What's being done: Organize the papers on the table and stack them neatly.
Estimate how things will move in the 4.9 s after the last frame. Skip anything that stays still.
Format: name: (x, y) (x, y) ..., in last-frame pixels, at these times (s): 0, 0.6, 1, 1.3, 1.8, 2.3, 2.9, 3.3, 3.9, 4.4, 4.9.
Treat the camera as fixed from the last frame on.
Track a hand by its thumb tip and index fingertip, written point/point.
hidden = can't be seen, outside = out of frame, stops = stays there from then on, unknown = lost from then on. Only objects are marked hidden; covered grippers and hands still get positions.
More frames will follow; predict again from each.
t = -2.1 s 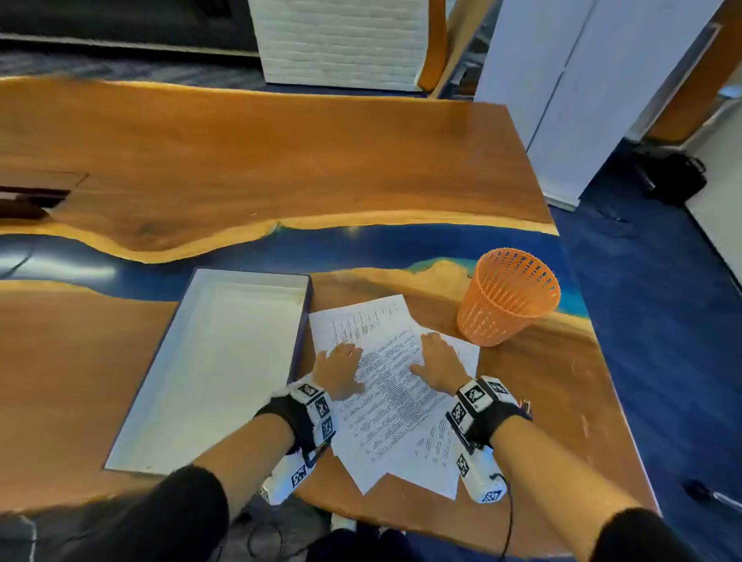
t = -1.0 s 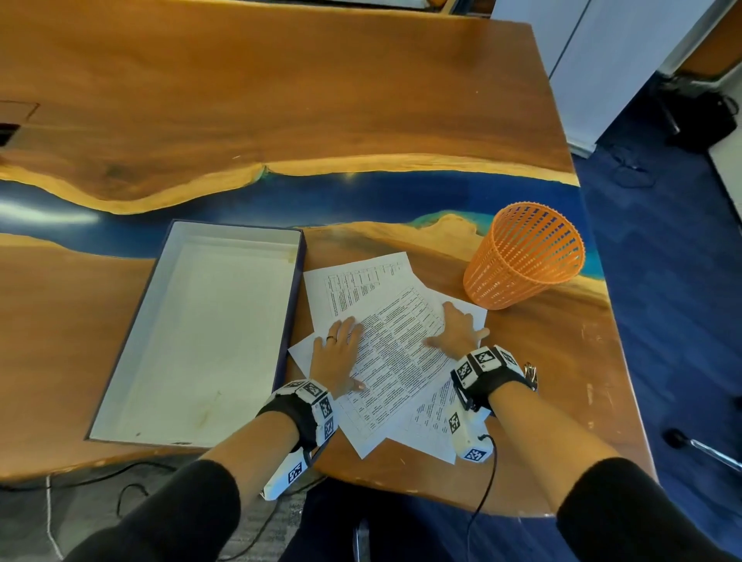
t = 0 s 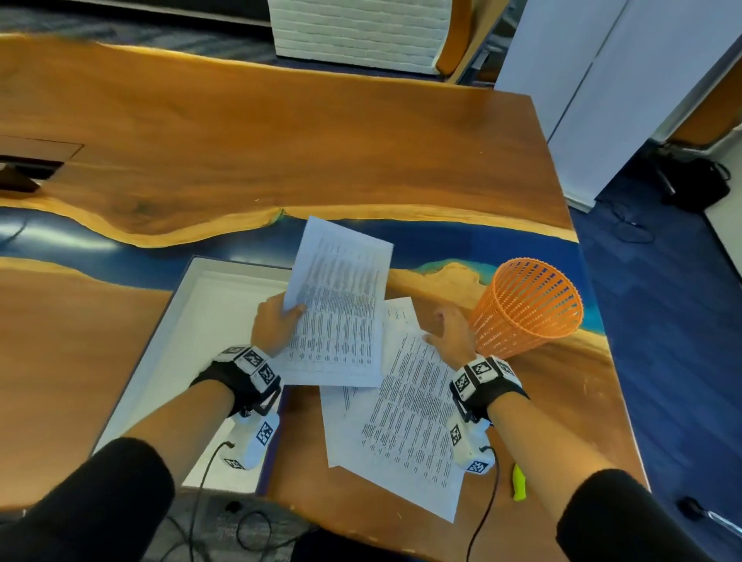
printed paper sheet: (336, 304) (320, 288) (317, 288) (337, 261) hidden hidden hidden hidden hidden hidden hidden
printed paper sheet: (410, 417) (409, 416) (407, 418) (362, 338) (376, 321) (363, 317) (360, 275) (364, 265) (372, 265) (360, 316) (320, 335)
left hand: (303, 305)/(301, 313) (285, 289)/(281, 297) (284, 289)/(279, 295) (327, 302)/(316, 313) (337, 316)/(333, 330) (331, 294)/(339, 294) (316, 263)/(321, 259) (325, 275)/(324, 262) (332, 282)/(331, 267) (332, 302)/(326, 283) (291, 323)/(289, 306)
right hand: (423, 336)/(434, 314) (411, 358)/(421, 331) (413, 349)/(418, 348) (378, 271)/(388, 262) (361, 244)/(370, 253) (360, 255)/(370, 255) (419, 256)/(421, 245) (416, 254)/(416, 236) (410, 268)/(410, 256) (415, 296)/(405, 305) (381, 352)/(392, 310)

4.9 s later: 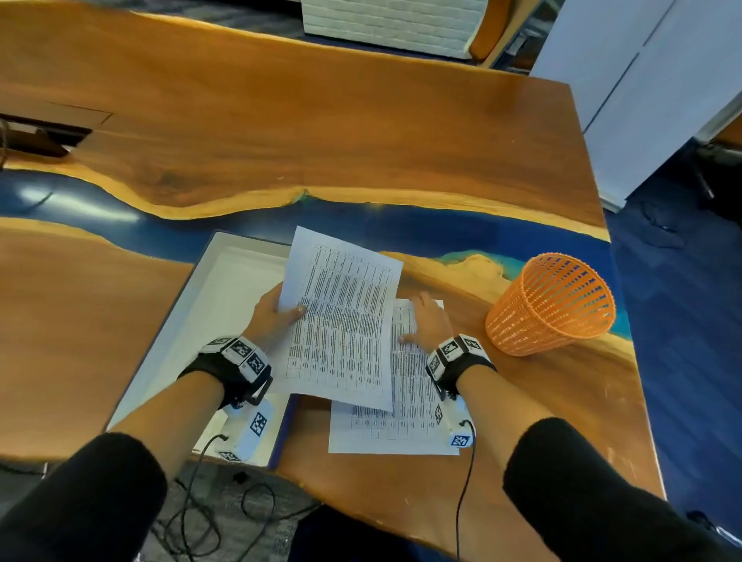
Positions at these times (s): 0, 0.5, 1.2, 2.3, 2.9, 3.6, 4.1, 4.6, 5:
printed paper sheet: (400, 382) (393, 388) (441, 305) (369, 306) (393, 244) (427, 253) (435, 305) (460, 392) (439, 392)
green-handled hole puncher: (551, 472) (551, 472) (551, 472) (551, 472) (551, 472) (551, 472) (551, 472) (551, 472) (565, 493)
left hand: (310, 305)/(309, 287) (307, 301)/(308, 285) (302, 294)/(296, 275) (348, 272)/(359, 269) (350, 246)/(346, 230) (367, 273)/(361, 251) (381, 299)/(381, 288) (403, 355)/(401, 339) (389, 353)/(390, 335)
right hand: (398, 340)/(412, 299) (399, 340)/(405, 301) (467, 234)/(470, 241) (408, 240)/(415, 248) (439, 256)/(443, 239) (456, 296)/(463, 276) (470, 322)/(464, 308) (515, 448)/(559, 443) (515, 463)/(559, 472)

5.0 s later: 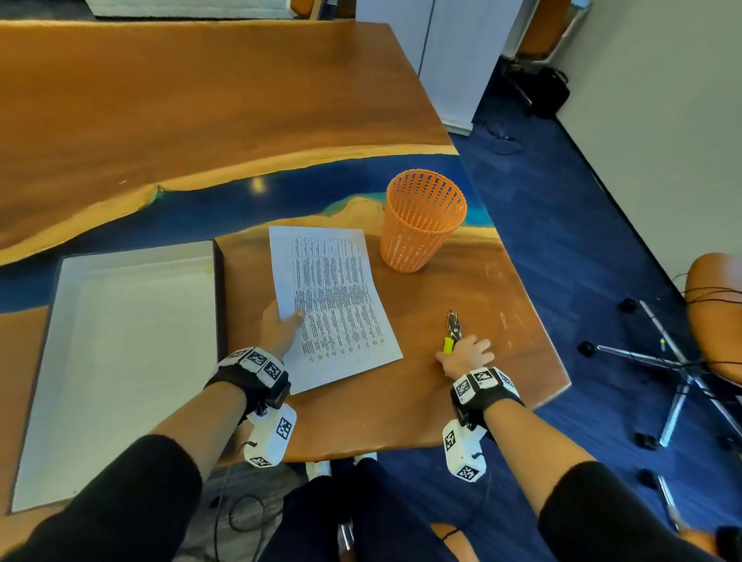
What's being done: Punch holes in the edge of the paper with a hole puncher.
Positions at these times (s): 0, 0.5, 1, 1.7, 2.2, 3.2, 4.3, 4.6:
printed paper sheet: (330, 302) (240, 212) (237, 184) (262, 195) (264, 194) (281, 209) (271, 208) (270, 206)
green-handled hole puncher: (452, 338) (323, 298) (258, 297) (259, 293) (255, 295) (266, 300) stops
left hand: (302, 309)/(298, 294) (215, 227)/(206, 212) (213, 206)/(200, 192) (235, 217)/(227, 202) (238, 216)/(228, 203) (255, 230)/(249, 219) (247, 230)/(238, 219) (244, 231)/(235, 218)
right hand: (438, 354)/(471, 346) (324, 322)/(338, 313) (279, 340)/(276, 325) (283, 336)/(282, 325) (288, 342)/(285, 330) (298, 344)/(289, 341) (283, 337)/(280, 285) (290, 335)/(280, 285)

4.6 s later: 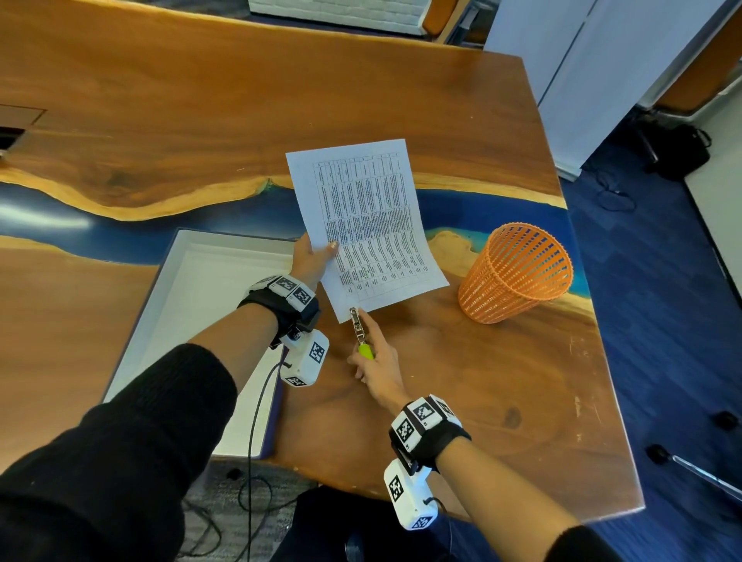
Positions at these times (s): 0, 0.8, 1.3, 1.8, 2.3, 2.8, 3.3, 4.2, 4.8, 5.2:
printed paper sheet: (368, 227) (361, 227) (358, 229) (361, 229) (352, 226) (358, 229) (360, 229) (363, 232) (357, 225) (355, 224)
green-handled hole puncher: (364, 346) (361, 348) (381, 341) (385, 345) (386, 349) (384, 343) stops
left hand: (338, 245)/(332, 230) (333, 246)/(330, 234) (330, 245)/(326, 231) (331, 247)/(326, 230) (323, 241)/(319, 226) (328, 246)/(323, 229) (330, 246)/(325, 230) (334, 250)/(330, 234) (328, 244)/(324, 231) (326, 245)/(323, 231)
right hand: (353, 358)/(357, 308) (352, 360)/(350, 310) (368, 351)/(369, 350) (377, 366)/(377, 354) (375, 372)/(375, 359) (374, 366)/(375, 353) (377, 371)/(379, 355) (380, 373)/(382, 358) (365, 349)/(378, 300) (370, 351)/(379, 300)

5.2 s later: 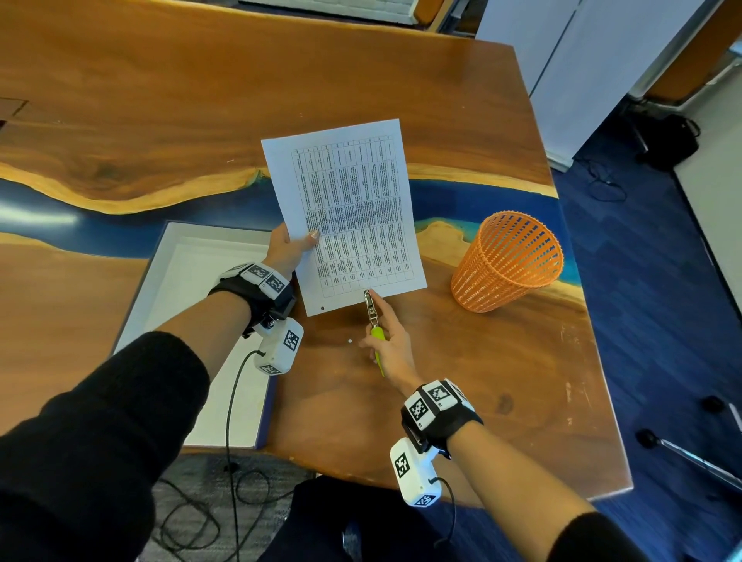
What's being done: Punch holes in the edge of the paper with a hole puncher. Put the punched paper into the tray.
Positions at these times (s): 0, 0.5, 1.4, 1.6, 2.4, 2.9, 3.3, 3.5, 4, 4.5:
printed paper sheet: (347, 214) (344, 217) (343, 217) (344, 218) (344, 217) (341, 217) (342, 216) (336, 216) (324, 228) (355, 227)
green-handled hole puncher: (377, 330) (391, 328) (402, 330) (402, 330) (401, 324) (401, 319) (406, 318) (423, 321) (497, 372) (489, 387)
left hand: (318, 235)/(314, 222) (315, 236)/(309, 221) (314, 236)/(310, 220) (316, 236)/(311, 220) (315, 234)/(311, 219) (312, 233)/(307, 219) (314, 233)/(309, 220) (307, 233)/(303, 219) (296, 243)/(293, 231) (321, 236)/(321, 225)
right hand: (363, 341)/(372, 290) (377, 340)/(392, 310) (391, 354)/(396, 339) (390, 354)/(396, 339) (386, 342)/(401, 312) (389, 337)/(394, 286) (396, 336)/(401, 288) (409, 335)/(410, 309) (477, 381)/(503, 386) (414, 243)/(434, 226)

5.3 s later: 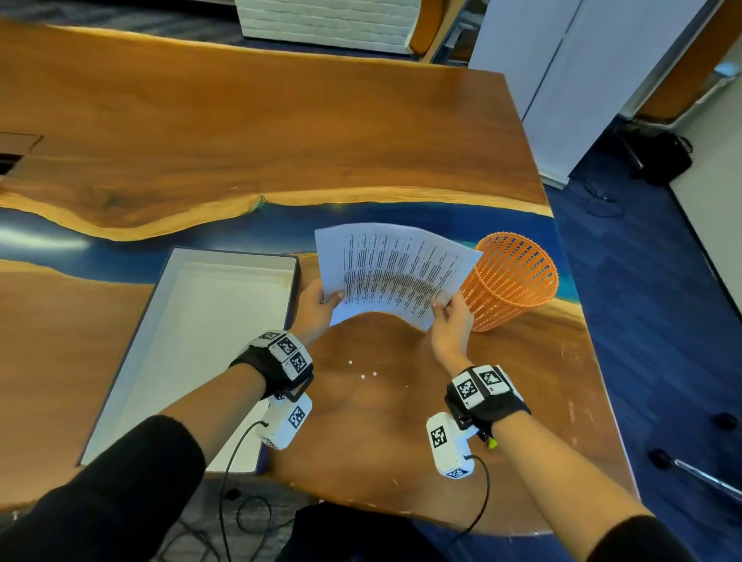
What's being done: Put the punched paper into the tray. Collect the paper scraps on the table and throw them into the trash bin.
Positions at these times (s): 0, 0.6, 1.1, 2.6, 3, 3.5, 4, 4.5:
printed paper sheet: (392, 278) (289, 284) (205, 362) (212, 352) stops
left hand: (341, 290)/(342, 275) (230, 283)/(230, 277) (140, 360)/(148, 349) (355, 412)/(352, 331) (353, 414)/(351, 333) (354, 413)/(352, 332) (373, 399)/(372, 327) (395, 394)/(401, 334)
right hand: (438, 301)/(434, 297) (342, 292)/(340, 286) (247, 353)/(248, 355) (377, 379)/(374, 374) (377, 374)/(377, 375) (376, 371)/(377, 373) (404, 302)/(402, 305) (505, 260)/(499, 268)

